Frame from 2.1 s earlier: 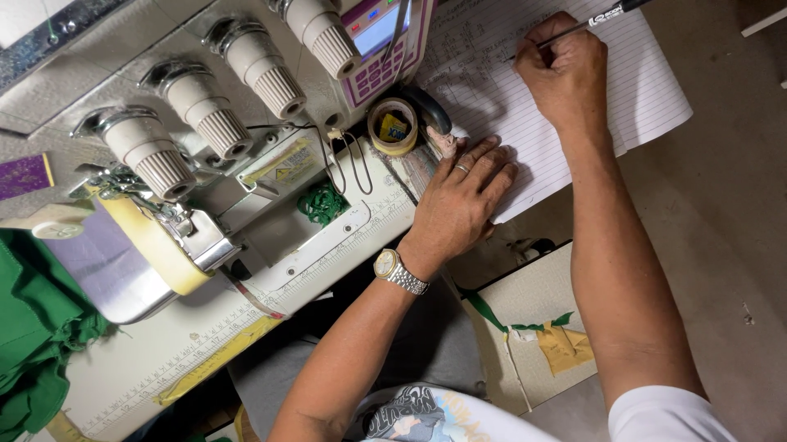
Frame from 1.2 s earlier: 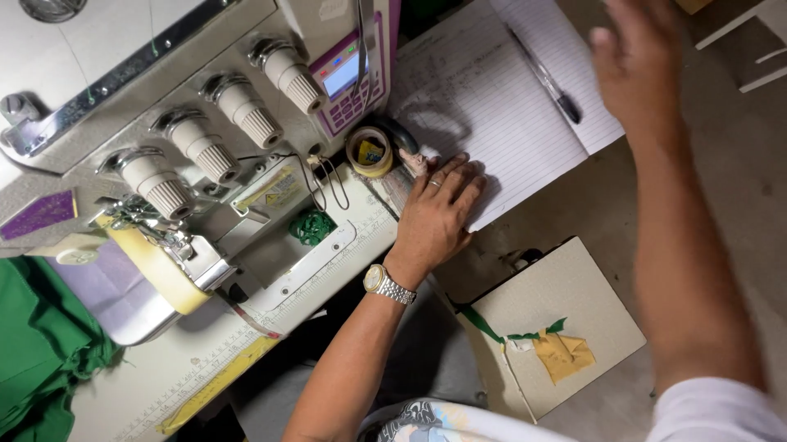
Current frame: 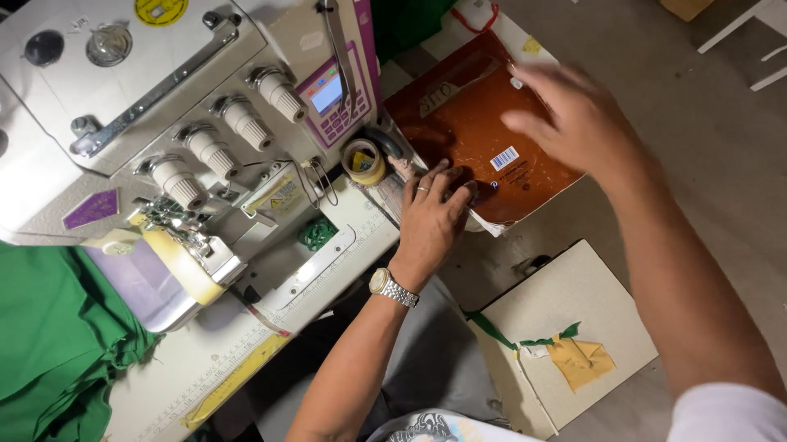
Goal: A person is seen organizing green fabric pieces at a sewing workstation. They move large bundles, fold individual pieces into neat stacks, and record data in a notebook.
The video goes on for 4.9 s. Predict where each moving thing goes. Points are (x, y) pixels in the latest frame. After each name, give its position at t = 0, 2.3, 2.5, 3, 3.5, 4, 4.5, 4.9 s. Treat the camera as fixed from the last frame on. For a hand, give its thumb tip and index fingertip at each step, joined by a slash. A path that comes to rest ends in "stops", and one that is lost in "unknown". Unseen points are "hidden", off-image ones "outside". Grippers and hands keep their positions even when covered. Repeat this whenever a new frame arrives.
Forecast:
left hand: (466, 198)/(468, 191) outside outside outside outside outside outside outside
right hand: (506, 123)/(514, 69) (407, 344)/(395, 336) (372, 356)/(364, 348) (361, 335)/(364, 331) (359, 335)/(369, 332) (361, 327)/(370, 325) (362, 324)/(370, 325) (363, 321)/(371, 322)

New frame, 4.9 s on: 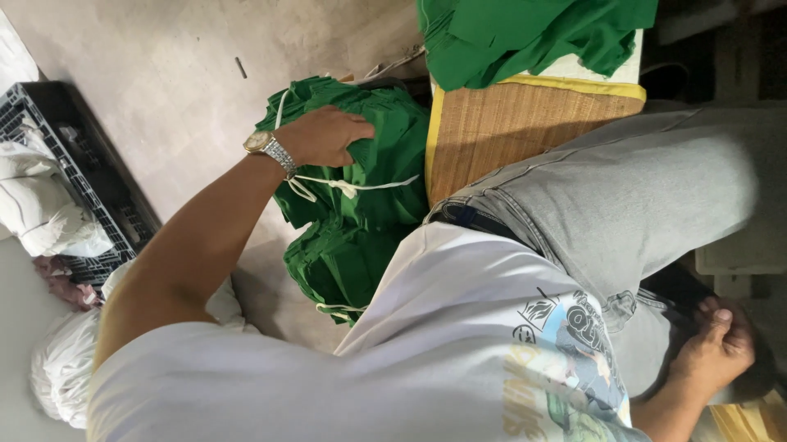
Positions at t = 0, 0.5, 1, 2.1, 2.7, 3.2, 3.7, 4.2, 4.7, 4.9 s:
thick stack of green fabric strips: (373, 133) (397, 140) outside outside outside outside outside outside outside outside
left hand: (353, 162)/(365, 142) (380, 168)/(379, 133) outside outside outside outside outside outside outside outside
right hand: (727, 309)/(707, 304) (752, 310)/(744, 300) outside outside outside outside outside outside outside (783, 419)/outside

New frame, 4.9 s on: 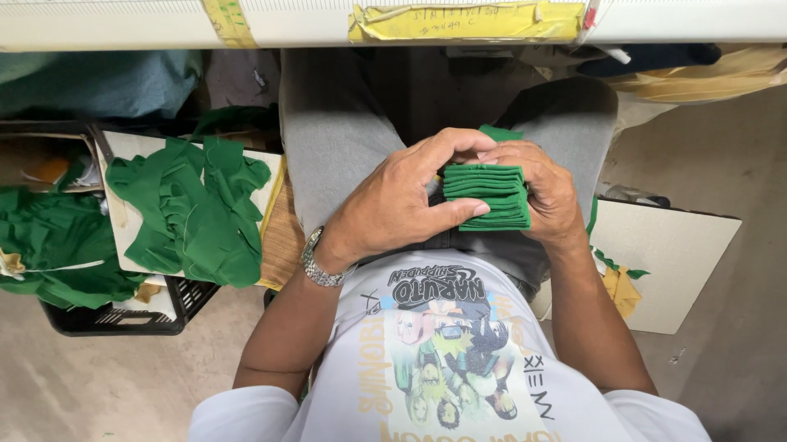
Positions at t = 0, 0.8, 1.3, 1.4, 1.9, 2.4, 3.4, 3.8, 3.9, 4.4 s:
thick stack of green fabric strips: (488, 193) (488, 210) (479, 217) (479, 218) (490, 206) (481, 188) (477, 186) (475, 182) (473, 182) (473, 175)
left hand: (482, 205)/(493, 142) (473, 216)/(483, 182) (456, 223)/(459, 197) (456, 225)/(457, 199) (470, 200)/(488, 199) (474, 193)/(484, 185) (468, 190)/(470, 180) (471, 196)/(469, 177) stops
right hand: (485, 195)/(491, 167) (481, 218)/(489, 189) (500, 213)/(477, 202) (496, 212)/(478, 203) (481, 214)/(492, 183) (475, 198)/(482, 165) (468, 187)/(472, 164) (465, 189)/(471, 163) (465, 190)/(469, 162) (462, 186)/(466, 158)

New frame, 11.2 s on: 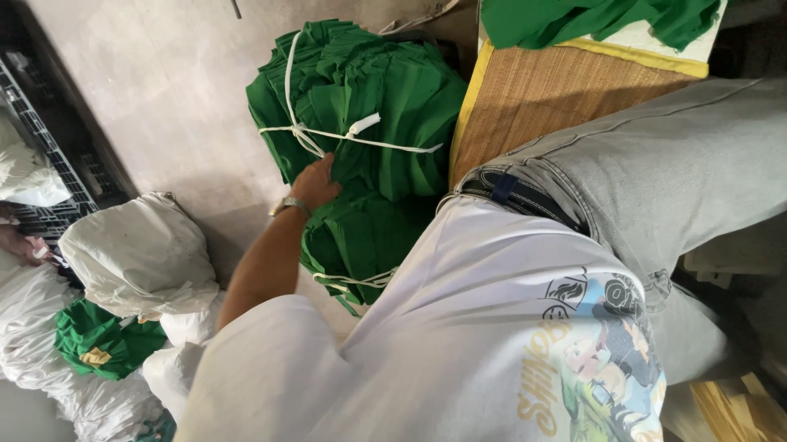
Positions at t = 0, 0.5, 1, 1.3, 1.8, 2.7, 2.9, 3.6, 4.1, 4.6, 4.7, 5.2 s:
stack of green fabric strips: hidden (279, 150) outside outside outside outside outside outside outside outside outside outside
left hand: (338, 189)/(334, 161) (281, 147)/(272, 118) outside outside outside outside outside outside (777, 68)/outside outside outside outside

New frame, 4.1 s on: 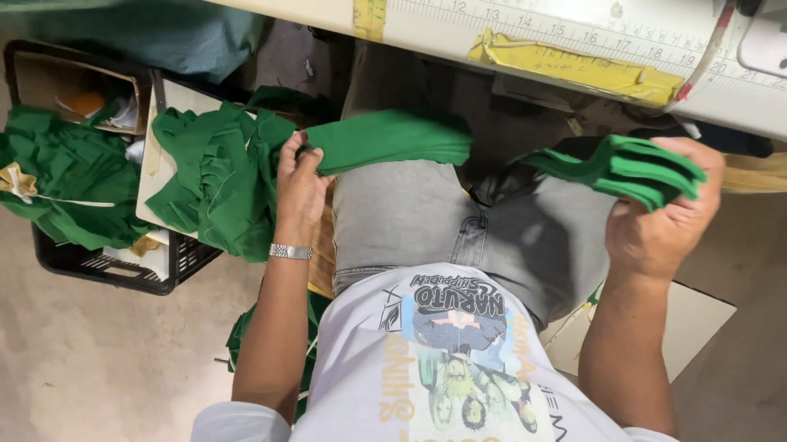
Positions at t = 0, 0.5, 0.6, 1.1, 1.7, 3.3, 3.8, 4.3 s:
stack of green fabric strips: (627, 169) (686, 215) (681, 226) (559, 195) (562, 210) (526, 141) hidden hidden
left hand: (320, 150)/(310, 132) (512, 210)/(534, 154) (509, 195)/(538, 175) (544, 207)/(574, 182) (574, 232)/(580, 193) (534, 139)/(567, 85) unknown
right hand: (637, 161)/(665, 148) (750, 237)/(721, 192) outside/(767, 204) (571, 203)/(612, 161) (560, 205)/(561, 194) (498, 191)/(497, 169) unknown

